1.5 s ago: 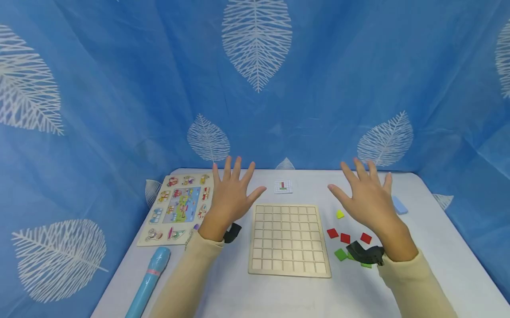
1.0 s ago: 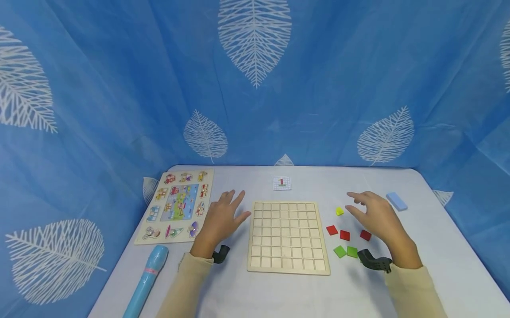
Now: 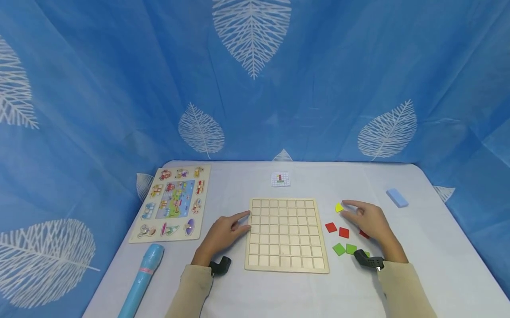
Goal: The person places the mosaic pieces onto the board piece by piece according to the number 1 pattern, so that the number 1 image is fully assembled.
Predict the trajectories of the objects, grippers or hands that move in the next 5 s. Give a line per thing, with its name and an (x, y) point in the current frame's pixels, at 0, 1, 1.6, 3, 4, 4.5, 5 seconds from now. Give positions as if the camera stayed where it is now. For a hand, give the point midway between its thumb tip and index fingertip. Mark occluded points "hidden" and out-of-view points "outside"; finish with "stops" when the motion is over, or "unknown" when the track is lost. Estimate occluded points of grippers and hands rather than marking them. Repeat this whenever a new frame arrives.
yellow square tile: (339, 208) (339, 208) (339, 206) (280, 204) (273, 210) stops
right hand: (345, 209) (342, 209) (340, 206) (279, 205) (273, 211) stops

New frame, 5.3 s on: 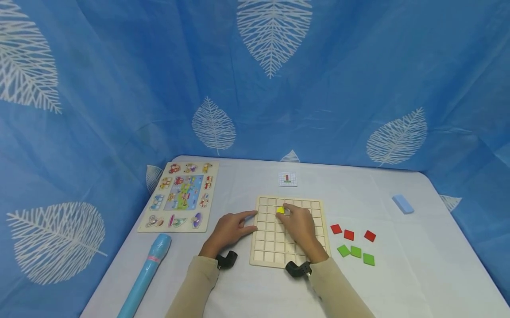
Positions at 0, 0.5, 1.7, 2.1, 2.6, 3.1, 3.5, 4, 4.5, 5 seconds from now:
red square tile: (336, 229) (336, 229) (336, 229) (337, 229) (337, 229) (338, 229) (340, 226) (332, 220) (316, 217) (297, 211)
right hand: (282, 211) (299, 212) (344, 230) (342, 231) (341, 231) (342, 231) (343, 228) (335, 222) (317, 218) (298, 213)

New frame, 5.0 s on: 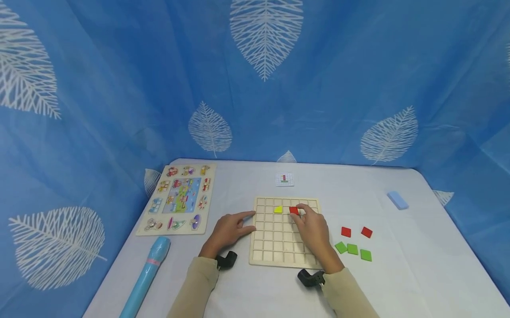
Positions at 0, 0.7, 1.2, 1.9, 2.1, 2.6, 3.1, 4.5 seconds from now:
right hand: (295, 212) (289, 211) (288, 210) (288, 211) (290, 213) (297, 214) (327, 226) (350, 235)

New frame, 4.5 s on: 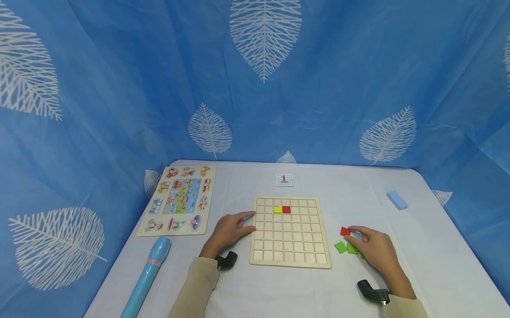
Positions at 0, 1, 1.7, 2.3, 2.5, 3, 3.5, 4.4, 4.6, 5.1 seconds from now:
red square tile: (345, 231) (348, 227) (324, 218) (297, 210) (293, 210) (287, 214) (286, 216) stops
right hand: (350, 234) (353, 231) (327, 221) (300, 213) (296, 213) (289, 216) (289, 217) (289, 218) (289, 217) (294, 216)

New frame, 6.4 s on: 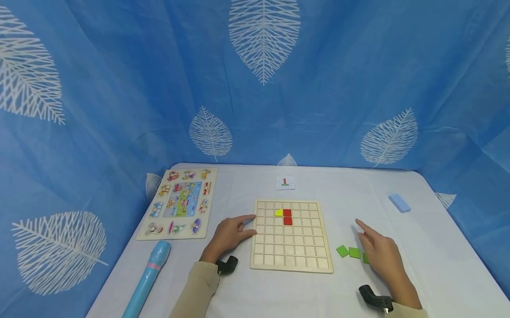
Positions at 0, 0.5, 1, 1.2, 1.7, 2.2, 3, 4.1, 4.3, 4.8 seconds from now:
red square tile: (368, 235) (368, 235) (368, 234) (368, 235) (367, 235) (360, 234) (353, 233) (317, 227) (311, 226) (291, 227)
right hand: (361, 229) (376, 235) (376, 237) (375, 237) (374, 237) (366, 237) (359, 236) (321, 229) (315, 228) (293, 229)

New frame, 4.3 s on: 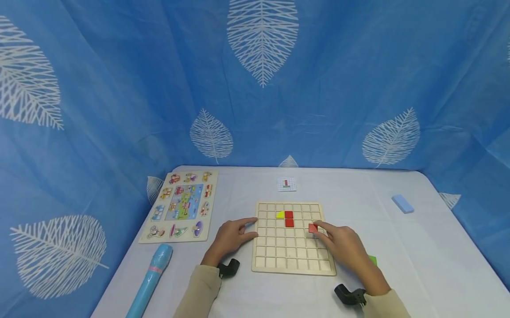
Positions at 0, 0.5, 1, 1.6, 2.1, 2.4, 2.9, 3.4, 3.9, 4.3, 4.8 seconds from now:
red square tile: (312, 228) (292, 229) stops
right hand: (316, 230) (295, 231) (292, 233) (292, 233) (292, 233) (298, 230) (310, 232) (333, 249) (350, 258) stops

